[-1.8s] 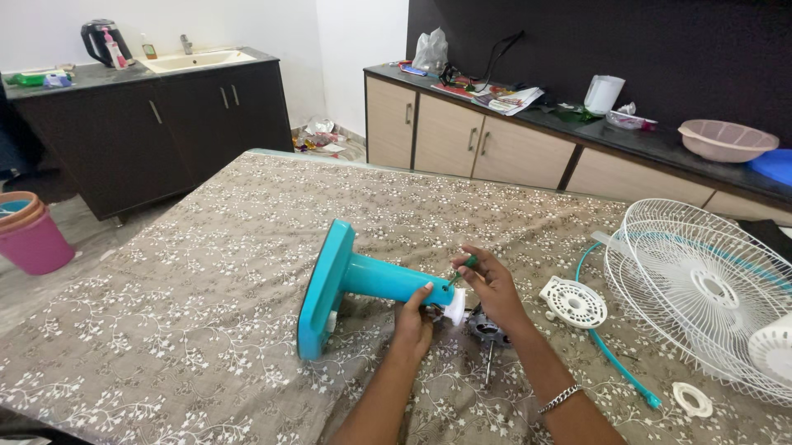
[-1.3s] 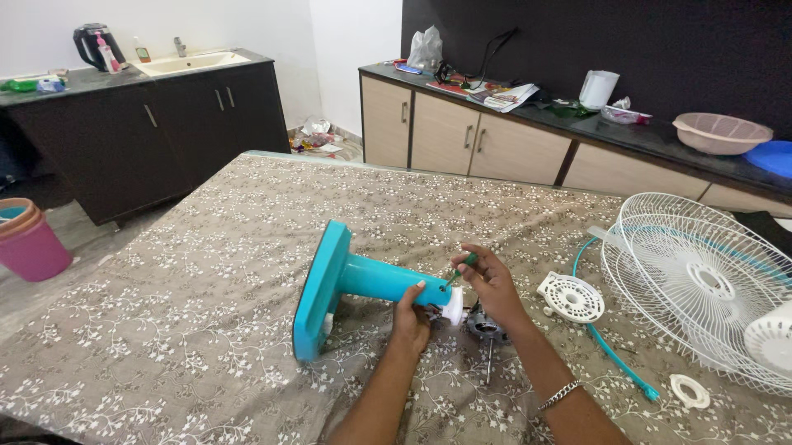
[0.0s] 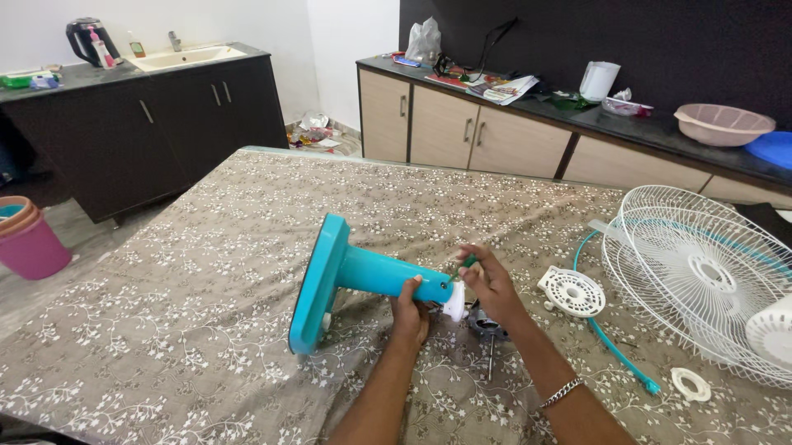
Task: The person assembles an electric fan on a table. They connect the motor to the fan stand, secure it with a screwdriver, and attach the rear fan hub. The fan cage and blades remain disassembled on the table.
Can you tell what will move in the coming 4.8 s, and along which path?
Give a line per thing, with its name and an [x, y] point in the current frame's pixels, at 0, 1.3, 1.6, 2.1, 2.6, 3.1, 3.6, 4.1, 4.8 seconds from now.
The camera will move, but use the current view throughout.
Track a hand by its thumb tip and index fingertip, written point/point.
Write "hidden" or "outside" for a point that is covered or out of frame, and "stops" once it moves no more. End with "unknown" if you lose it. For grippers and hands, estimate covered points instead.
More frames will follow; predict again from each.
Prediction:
right hand: [464, 275]/[464, 248] [460, 275]/[454, 257] [458, 272]/[455, 258] [461, 270]/[457, 248] [457, 273]/[451, 245] [453, 268]/[449, 240] [453, 266]/[458, 243] [456, 268]/[460, 229] [459, 272]/[441, 244]

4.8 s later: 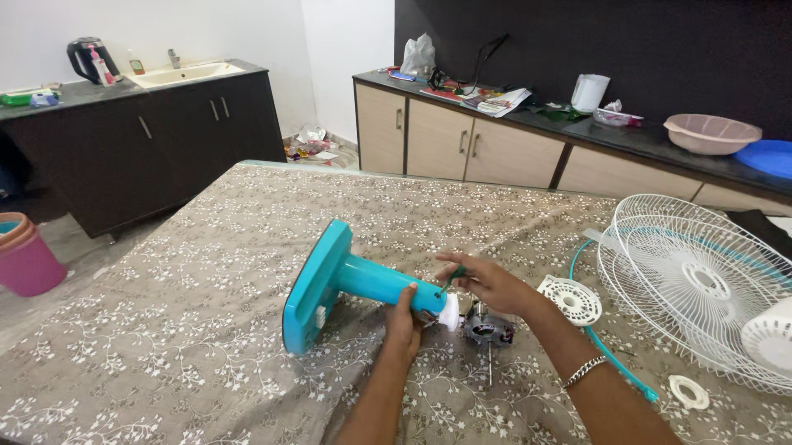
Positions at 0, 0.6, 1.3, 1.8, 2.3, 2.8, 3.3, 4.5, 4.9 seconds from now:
green-handled screwdriver: [454, 277] [453, 266] [453, 271] [526, 288] [539, 340] [542, 358] stops
left hand: [411, 287]/[410, 280] [416, 285]/[416, 280] [414, 285]/[404, 285] [403, 281]/[403, 282] [404, 279]/[409, 289] [395, 273]/[404, 276] stops
right hand: [458, 282]/[439, 254] [447, 271]/[448, 259] [440, 272]/[454, 263] [511, 291]/[520, 275] [532, 339]/[533, 325] [542, 331]/[538, 321] [579, 328]/[578, 317] [561, 336]/[573, 324] [553, 351]/[555, 341]

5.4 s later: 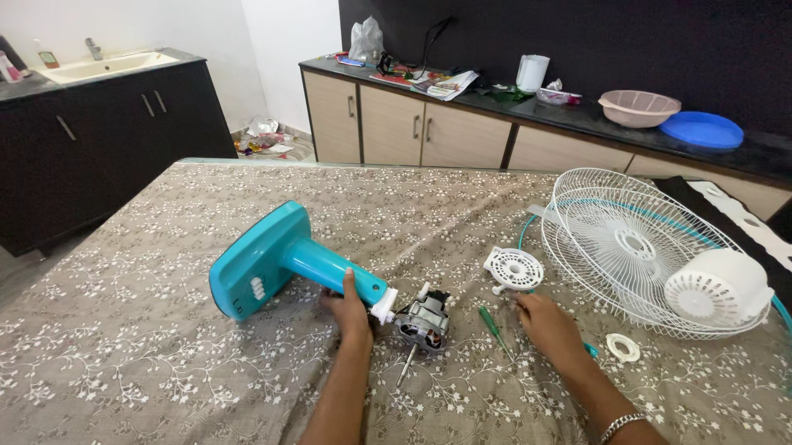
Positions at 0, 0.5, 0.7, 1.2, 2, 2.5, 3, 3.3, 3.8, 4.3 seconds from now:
small white and grey knob pin: [500, 289] [500, 292] [496, 291] [467, 310] [463, 320] stops
left hand: [348, 272]/[329, 283] [415, 270]/[408, 264] [438, 290]/[436, 276] [443, 300]/[439, 290] [441, 296]/[439, 291] stops
right hand: [516, 309]/[509, 296] [492, 301]/[500, 295] [492, 302]/[499, 294] [471, 319]/[468, 311] [465, 329]/[462, 316] [460, 331]/[463, 308] stops

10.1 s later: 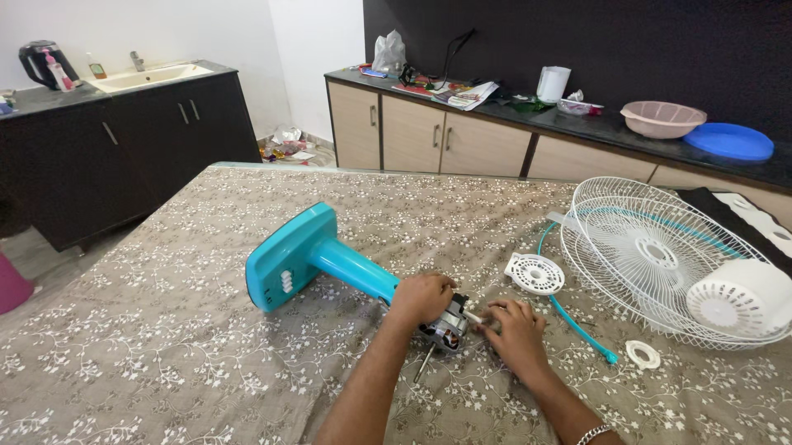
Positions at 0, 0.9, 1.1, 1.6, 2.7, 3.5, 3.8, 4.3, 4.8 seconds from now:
teal fan stand with motor: [343, 262] [343, 258] [343, 258] [331, 283] stops
round white slotted fan hub: [536, 274] [536, 274] [536, 274] [536, 274] [536, 274] [535, 261] [478, 295] [456, 298] [458, 300]
left hand: [449, 289]/[452, 288] [373, 281]/[382, 278] [383, 277]/[383, 274] [387, 272]/[390, 278] [449, 321]/[449, 271] [458, 318]/[441, 272] [457, 321]/[437, 265] [449, 306]/[440, 269] [414, 321]/[421, 255]
right hand: [476, 332]/[484, 320] [432, 361]/[424, 333] [436, 356]/[427, 346] [464, 308]/[458, 297] [468, 310]/[463, 288] [551, 265]/[555, 257] [501, 275]/[489, 271] [472, 288]/[478, 264] [464, 308]/[465, 299]

